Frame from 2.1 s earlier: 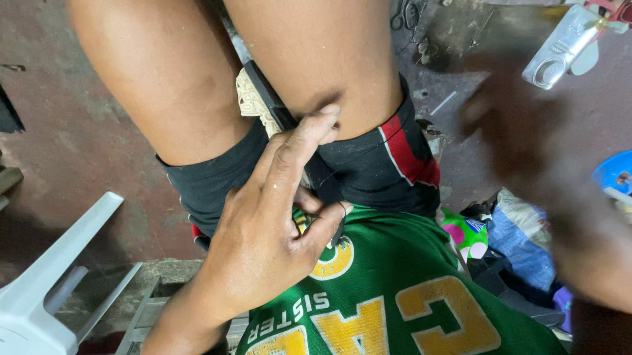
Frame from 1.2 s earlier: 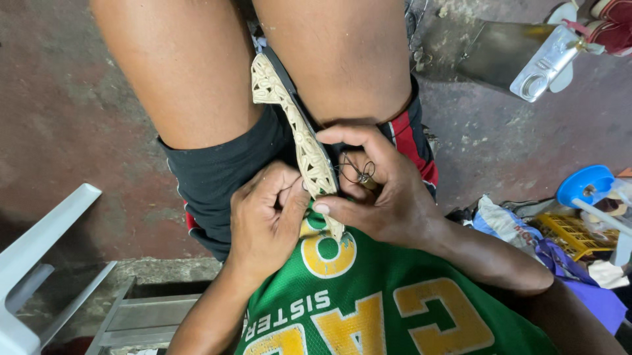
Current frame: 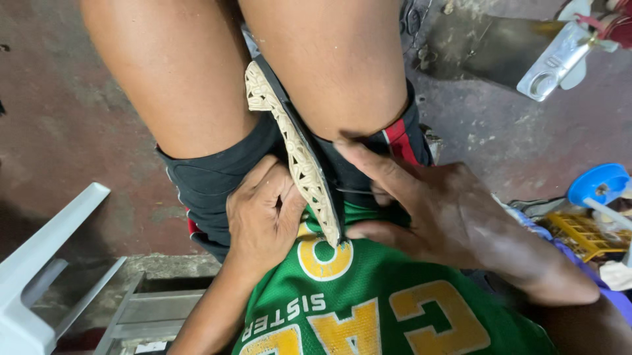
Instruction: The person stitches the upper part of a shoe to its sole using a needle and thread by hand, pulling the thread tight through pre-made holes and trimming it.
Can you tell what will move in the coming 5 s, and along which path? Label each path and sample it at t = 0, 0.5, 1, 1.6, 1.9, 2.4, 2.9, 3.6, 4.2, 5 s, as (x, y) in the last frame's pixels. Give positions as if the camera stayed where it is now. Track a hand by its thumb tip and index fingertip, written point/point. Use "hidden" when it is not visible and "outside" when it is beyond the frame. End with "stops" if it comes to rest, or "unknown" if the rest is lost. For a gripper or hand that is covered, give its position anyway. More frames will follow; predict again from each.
cream cut-out shoe with black sole: (299, 150) (291, 152) (292, 152) (294, 160) (299, 160) (284, 146) (270, 146) (283, 141) (281, 145) (287, 141)
brass-handled stitching awl: (380, 194) (334, 174) (394, 157) (377, 141) (382, 136) (397, 163) (326, 208) (342, 193) (340, 182) (322, 174)
thin black thread: hidden hidden (367, 163) (332, 184) (313, 181) (281, 177) (281, 177) (281, 177) hidden hidden
left hand: (307, 182)/(293, 191) (268, 185)/(247, 214) (297, 186)/(288, 174) (308, 197)/(292, 205) (290, 204)/(296, 191) (285, 195)/(288, 143) (273, 208)/(279, 151) (279, 196)/(290, 144) (304, 191)/(302, 178) (306, 181)/(306, 166)
right hand: (348, 233)/(346, 126) (309, 220)/(334, 175) (385, 154)/(386, 169) (360, 151)/(372, 172) (366, 142)/(370, 168) (378, 162)/(363, 146) (331, 211)/(304, 195) (348, 195)/(320, 177) (345, 179)/(324, 173) (341, 180)/(324, 166)

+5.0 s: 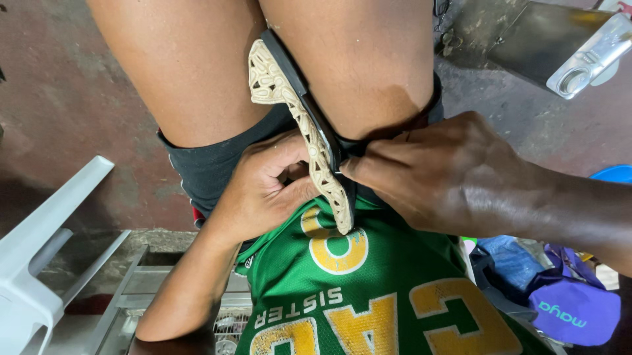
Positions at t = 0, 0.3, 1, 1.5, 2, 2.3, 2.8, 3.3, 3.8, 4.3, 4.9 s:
cream cut-out shoe with black sole: (310, 131) (312, 135) (320, 127) (324, 125) (333, 126) (336, 126) (326, 133) (318, 135) (321, 136) stops
brass-handled stitching awl: (351, 174) (348, 178) (412, 157) (418, 148) (383, 165) (390, 166) (373, 176) (366, 179) (362, 176) hidden hidden
thin black thread: hidden hidden (252, 171) (258, 165) (269, 155) hidden hidden hidden hidden hidden (378, 164)
left hand: (331, 179)/(331, 162) (332, 181)/(333, 160) (159, 163)/(176, 187) (319, 184)/(308, 148) (197, 153)/(194, 153) (339, 181)/(332, 161) (255, 215)/(257, 215) (308, 176)/(319, 162) (313, 183)/(317, 171) (314, 181)/(318, 171) (352, 201)/(272, 128)
right hand: (370, 182)/(353, 165) (352, 174)/(361, 171) (444, 184)/(442, 168) (445, 175)/(456, 133) (386, 165)/(383, 156) (392, 165)/(385, 156) (381, 180)/(372, 169) (371, 180)/(363, 169) (382, 177)/(381, 178) (365, 183)/(405, 175) (410, 179)/(467, 167)

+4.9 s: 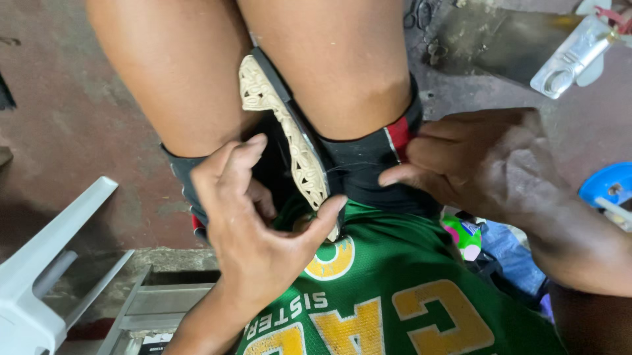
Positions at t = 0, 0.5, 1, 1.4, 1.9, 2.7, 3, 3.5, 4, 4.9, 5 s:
cream cut-out shoe with black sole: (298, 141) (303, 142) (309, 149) (302, 147) (297, 144) (314, 139) (303, 141) (303, 140) (302, 149) (296, 159) (296, 157)
brass-handled stitching awl: hidden hidden (391, 200) (403, 174) (401, 172) (397, 170) (362, 174) (357, 168) (351, 176) (335, 175) (338, 180)
thin black thread: (351, 166) (349, 181) (347, 197) (327, 199) (327, 196) (355, 166) (351, 166) (282, 183) (342, 158) (291, 175) (283, 178)
left hand: (335, 204)/(252, 138) (350, 184)/(348, 166) (312, 205)/(312, 155) (347, 216)/(348, 123) (344, 215)/(329, 113) (282, 167)/(262, 132) (307, 182)/(307, 168) (257, 193)/(242, 228) (176, 169)/(173, 189) (295, 181)/(280, 201) (278, 185)/(257, 217)
right hand: (387, 181)/(441, 167) (376, 191)/(404, 170) (367, 213)/(368, 207) (358, 183)/(361, 181) (392, 113)/(395, 92) (390, 165)/(364, 132) (323, 209)/(327, 134) (316, 195)/(319, 133) (312, 198)/(313, 133) (319, 223)/(329, 160) (320, 223)/(344, 184)

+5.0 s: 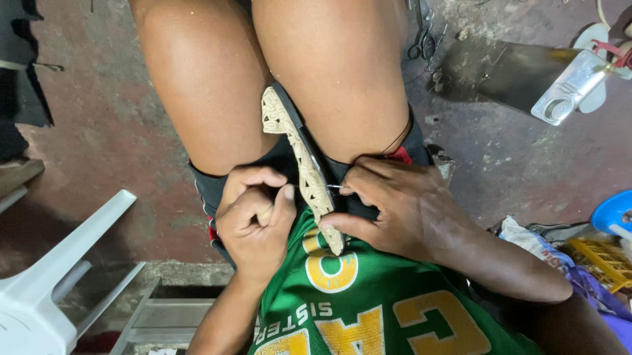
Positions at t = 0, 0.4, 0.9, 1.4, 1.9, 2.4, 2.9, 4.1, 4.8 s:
cream cut-out shoe with black sole: (306, 168) (307, 173) (304, 179) (317, 171) (317, 177) (265, 141) (258, 124) (243, 114) (232, 112)
brass-handled stitching awl: (346, 188) (368, 184) (388, 156) (382, 146) (463, 141) (577, 133) outside outside outside
thin black thread: (294, 186) hidden hidden hidden hidden (462, 150) (433, 126) hidden hidden
left hand: (290, 193)/(270, 223) (294, 213)/(283, 196) (306, 201)/(291, 210) (317, 205)/(282, 223) (321, 181)/(306, 185) (218, 181)/(241, 115) (205, 167)/(236, 90) (189, 145)/(228, 71) (195, 145)/(216, 81)
right hand: (329, 228)/(351, 192) (352, 197)/(375, 192) (377, 171)/(377, 193) (351, 166)/(367, 185) (362, 175)/(361, 185) (553, 132)/(548, 104) outside outside outside

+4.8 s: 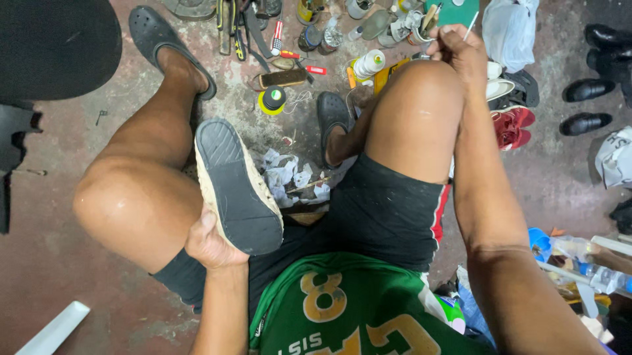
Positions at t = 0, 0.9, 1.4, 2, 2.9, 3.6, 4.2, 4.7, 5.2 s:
cream cut-out shoe with black sole: (235, 187) (252, 182) (272, 184) (282, 187) (258, 177) (283, 177) (281, 187) (290, 172) (269, 155)
brass-handled stitching awl: (467, 34) hidden hidden (486, 118) (432, 127) (422, 118) (407, 114) (428, 95) (453, 82)
left hand: (207, 216)/(222, 164) (223, 211)/(235, 157) (243, 205)/(257, 157) (254, 205)/(266, 161) (215, 190)/(244, 154) (246, 185)/(273, 152) (251, 194)/(270, 154) (255, 180)/(279, 154) (223, 187)/(248, 145)
right hand: (444, 26)/(434, 32) (359, 135)/(347, 143) (377, 138)/(360, 144) (509, 90)/(480, 101) (413, 125)/(430, 128) (403, 113)/(421, 117) (397, 100)/(402, 90) (418, 88)/(419, 52) (439, 94)/(451, 50)

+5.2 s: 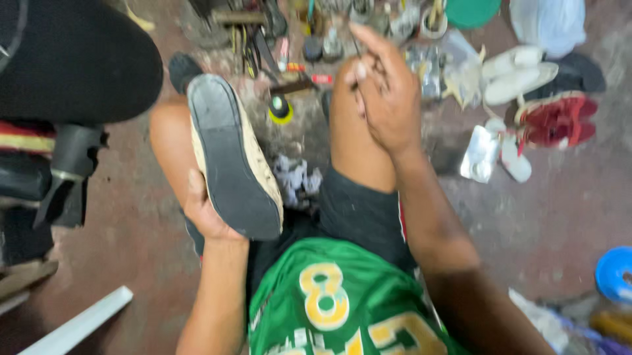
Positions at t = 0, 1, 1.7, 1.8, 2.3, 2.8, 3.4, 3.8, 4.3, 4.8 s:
cream cut-out shoe with black sole: (233, 158) (243, 165) (233, 166) (235, 168) (247, 166) (249, 160) (250, 169) (242, 165) (253, 169) (267, 186)
brass-handled stitching awl: (362, 64) (363, 79) (368, 83) (373, 80) (374, 90) (381, 82) (289, 214) (283, 212) (294, 214) (297, 203)
left hand: (190, 185)/(217, 151) (204, 185)/(232, 146) (191, 190)/(221, 153) (196, 193)/(224, 156) (206, 188)/(234, 148) (214, 185)/(243, 140) (212, 192)/(243, 142) (215, 198)/(234, 162) (234, 193)/(239, 171) (254, 206)/(264, 192)
right hand: (353, 77)/(348, 36) (365, 85)/(362, 76) (371, 84)/(365, 76) (376, 83)/(370, 65) (373, 88)/(363, 69) (378, 85)/(380, 79) (267, 209)/(247, 195) (273, 213)/(241, 197) (283, 211)/(253, 197) (305, 207)/(281, 194)

